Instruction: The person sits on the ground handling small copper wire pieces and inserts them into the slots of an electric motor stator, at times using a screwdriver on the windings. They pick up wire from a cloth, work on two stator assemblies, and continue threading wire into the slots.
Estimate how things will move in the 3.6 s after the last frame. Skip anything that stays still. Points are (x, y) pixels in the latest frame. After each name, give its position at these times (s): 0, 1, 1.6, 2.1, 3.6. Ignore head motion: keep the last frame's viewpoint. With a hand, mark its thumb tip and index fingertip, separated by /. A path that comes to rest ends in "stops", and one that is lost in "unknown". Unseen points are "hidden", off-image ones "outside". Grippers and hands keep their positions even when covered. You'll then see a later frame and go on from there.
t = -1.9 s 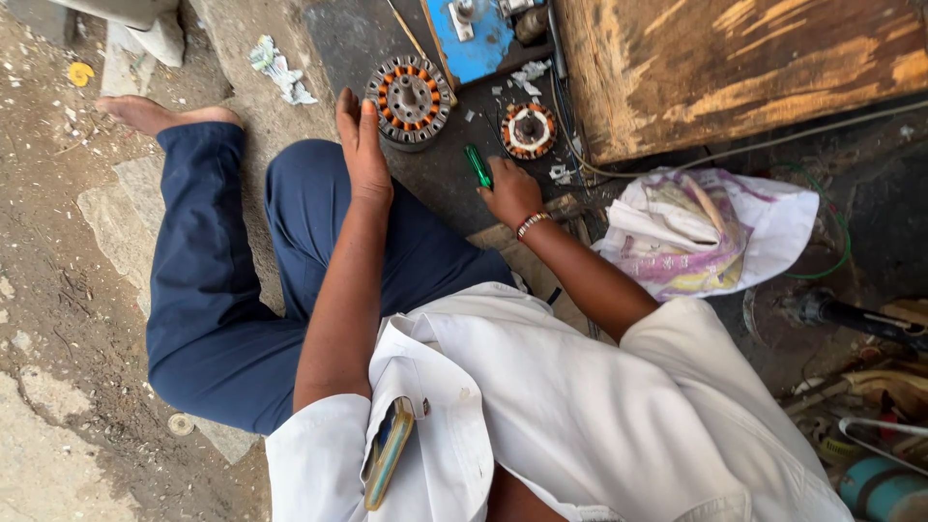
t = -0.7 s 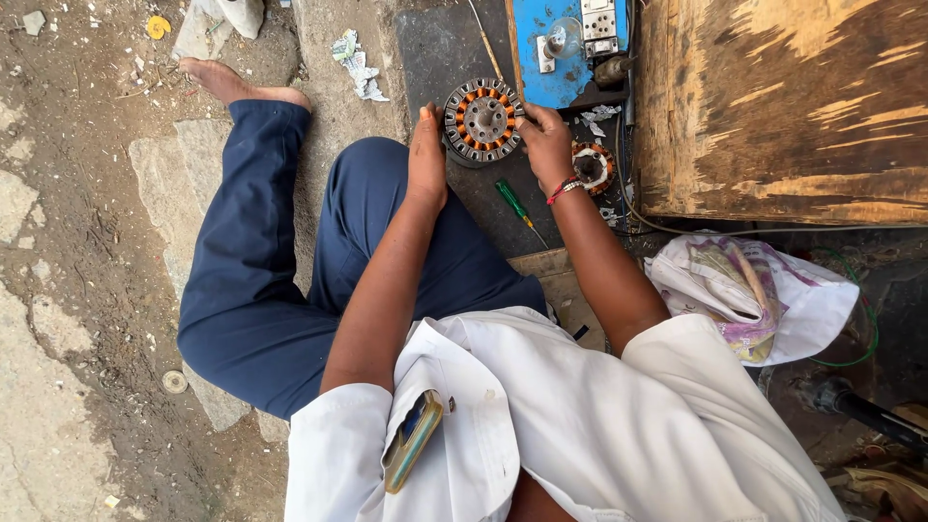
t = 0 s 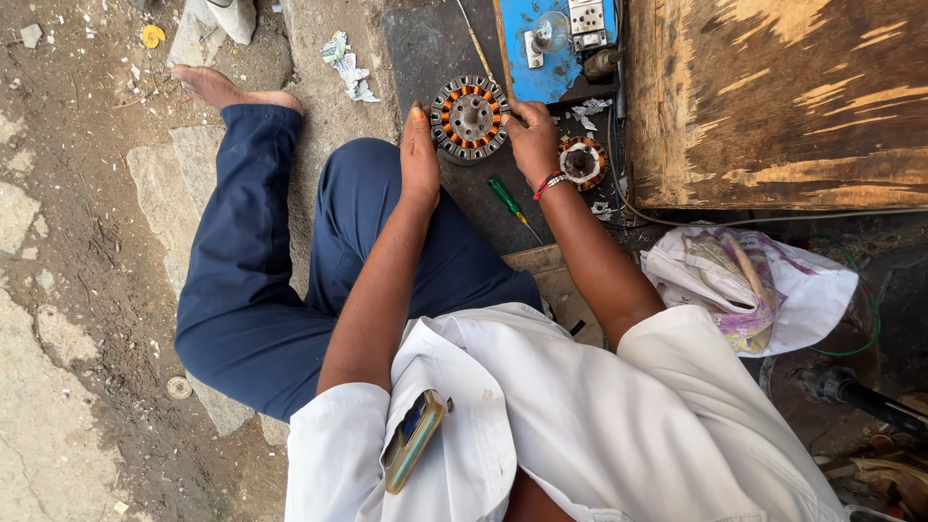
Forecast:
green-handled screwdriver: (513, 207) (506, 193) (509, 198) (525, 207) (536, 210)
right hand: (497, 105)/(502, 85) (503, 210)/(513, 198) (507, 218)/(509, 206) (543, 229)/(540, 220) (623, 279)/(634, 262)

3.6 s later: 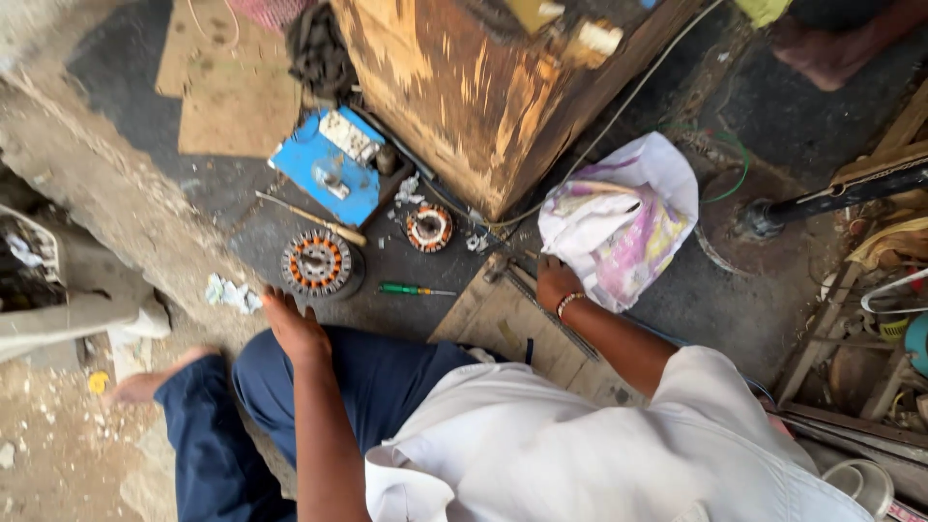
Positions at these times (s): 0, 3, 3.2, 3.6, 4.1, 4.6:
left hand: (259, 291)/(259, 279) (243, 277)/(250, 281) stops

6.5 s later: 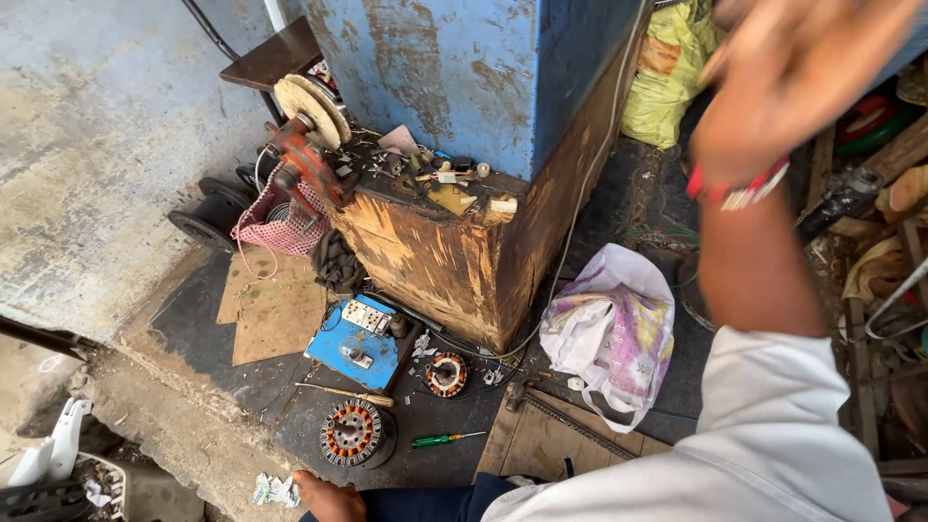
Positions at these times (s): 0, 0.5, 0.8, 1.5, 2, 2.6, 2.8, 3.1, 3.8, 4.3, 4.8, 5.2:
white and purple cloth bag: (609, 331) (609, 331) (609, 331) (613, 316) (608, 319) (618, 315) (608, 314) (607, 311) (612, 304) (604, 327) stops
green and black test lead with orange plug: (697, 252) (697, 252) (697, 252) (697, 252) (697, 252) (697, 252) (697, 252) (697, 252) (563, 323) (573, 280) (586, 227) (499, 330)
left hand: (283, 468)/(296, 476) (293, 476)/(300, 463) (297, 490)/(299, 499) (299, 494)/(302, 499) (298, 494)/(301, 499) (297, 497)/(307, 496) (297, 497)/(305, 498) (299, 493)/(302, 496) (298, 487)/(295, 495) (305, 472)/(298, 472) (449, 399)/(440, 381) (526, 351)/(514, 315)
right hand: (744, 72)/(777, 33) (514, 431)/(500, 420) (553, 419)/(544, 412) (571, 353)/(564, 350) (591, 394)/(581, 388) (616, 381)/(615, 378) (587, 386)/(584, 383) (545, 376)/(539, 371) (556, 364)/(552, 359) unknown

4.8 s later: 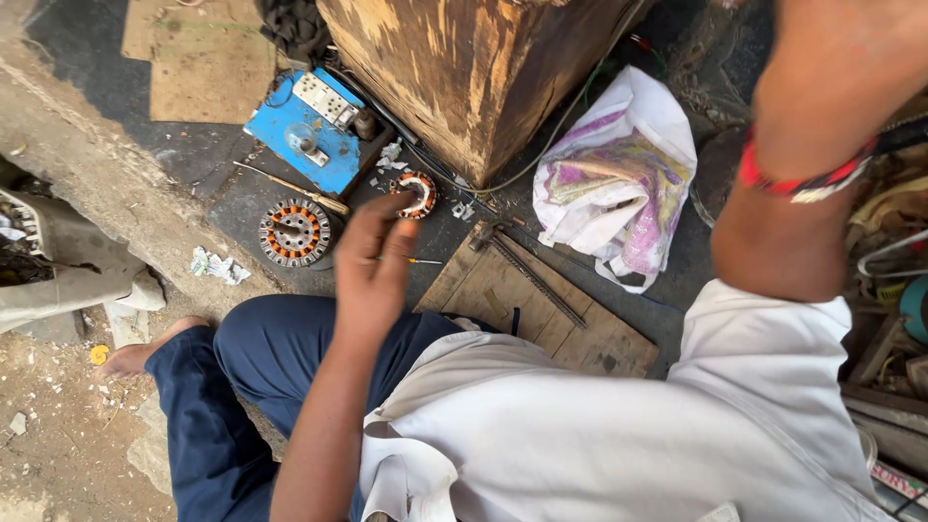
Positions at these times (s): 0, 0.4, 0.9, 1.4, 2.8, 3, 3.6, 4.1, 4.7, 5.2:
large motor stator with copper windings: (297, 232) (297, 232) (297, 232) (297, 232) (297, 232) (297, 232) (297, 232) (291, 233) (229, 209) (205, 199)
green and black test lead with orange plug: (638, 43) (517, 166) (514, 223) (343, 284) (165, 482) (240, 449) (236, 366) (148, 332) (119, 309) (150, 305)
left hand: (409, 223)/(403, 198) (523, 194)/(526, 141) (115, 398)/(168, 321) outside outside/(6, 427) (126, 353)/(150, 312) (202, 326)/(221, 296) (199, 330)/(220, 302) (198, 331)/(221, 306) (224, 316)/(220, 293)
right hand: outside (489, 184)/(512, 160) (496, 163)/(490, 142) (661, 72)/(662, 77) (534, 181)/(526, 125) (513, 173)/(477, 144) (359, 213)/(361, 219) (344, 229)/(348, 233) (285, 219)/(292, 219) (271, 214)/(273, 220)

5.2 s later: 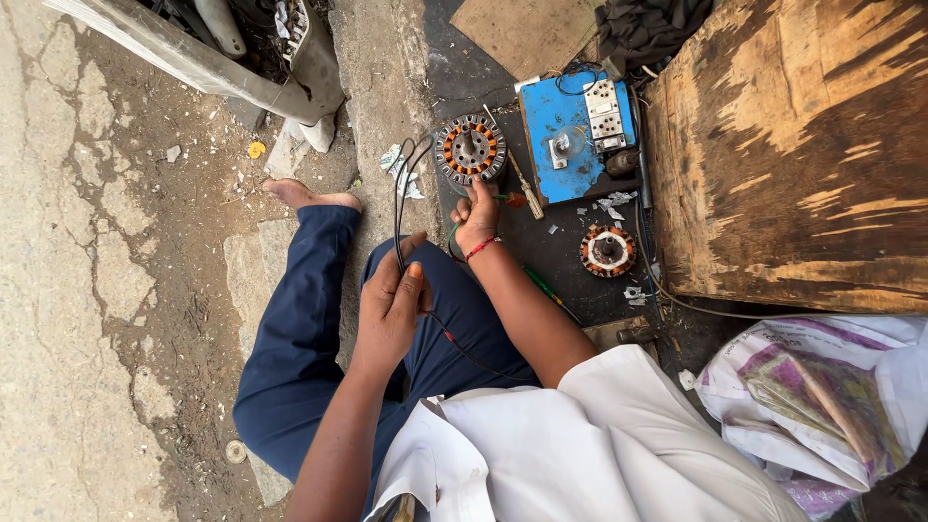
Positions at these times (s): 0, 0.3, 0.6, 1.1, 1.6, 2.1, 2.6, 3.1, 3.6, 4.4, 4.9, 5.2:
green and black test lead with orange plug: (500, 373) (492, 361) (563, 328) (603, 349) (593, 330) (613, 348) (700, 320) (647, 314) (628, 302) (641, 312) (648, 306) (640, 312)
left hand: (417, 267)/(423, 239) (446, 265)/(448, 229) (480, 263)/(490, 230) (595, 296)/(598, 278) (549, 190)/(563, 177) (508, 158)/(535, 134) (509, 168)/(519, 129) (522, 218)/(526, 189) (485, 225)/(493, 207) (490, 245)/(500, 234) stops
right hand: (480, 171)/(476, 176) (527, 195)/(516, 194) (630, 225)/(599, 219) (622, 217)/(602, 210) (612, 264)/(604, 252) (806, 290)/(764, 279) outside (762, 319)/(754, 302) (708, 221)/(700, 206) (691, 210)/(706, 199) (688, 205)/(699, 194) (673, 142)/(689, 124)

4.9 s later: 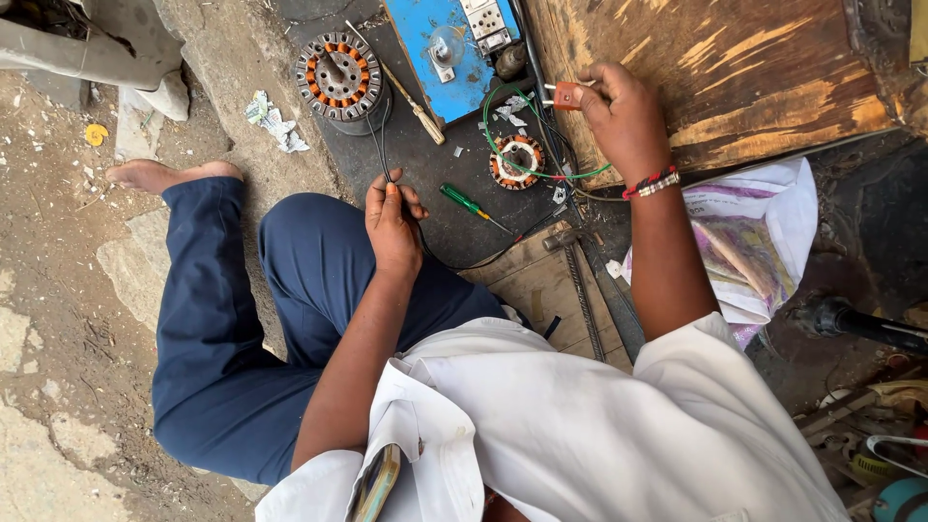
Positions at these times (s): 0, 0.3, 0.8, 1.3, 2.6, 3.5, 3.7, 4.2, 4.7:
green and black test lead with orange plug: (558, 206) (552, 213) (546, 206) (547, 207) (546, 209) (557, 202) (556, 198) (548, 153) (541, 137)
left hand: (391, 186)/(399, 172) (388, 183)/(395, 170) (391, 175)/(400, 161) (395, 180)/(402, 167) (403, 179)/(411, 162) (424, 209)/(433, 194) (427, 209)/(436, 193) (408, 197)/(417, 182) (394, 188)/(401, 173)
right hand: (575, 92)/(584, 77) (548, 24)/outside outside outside (551, 35)/(547, 27) (435, 221)/(435, 217) (438, 220)/(438, 217) (462, 203)/(460, 200) (497, 177)/(491, 167)

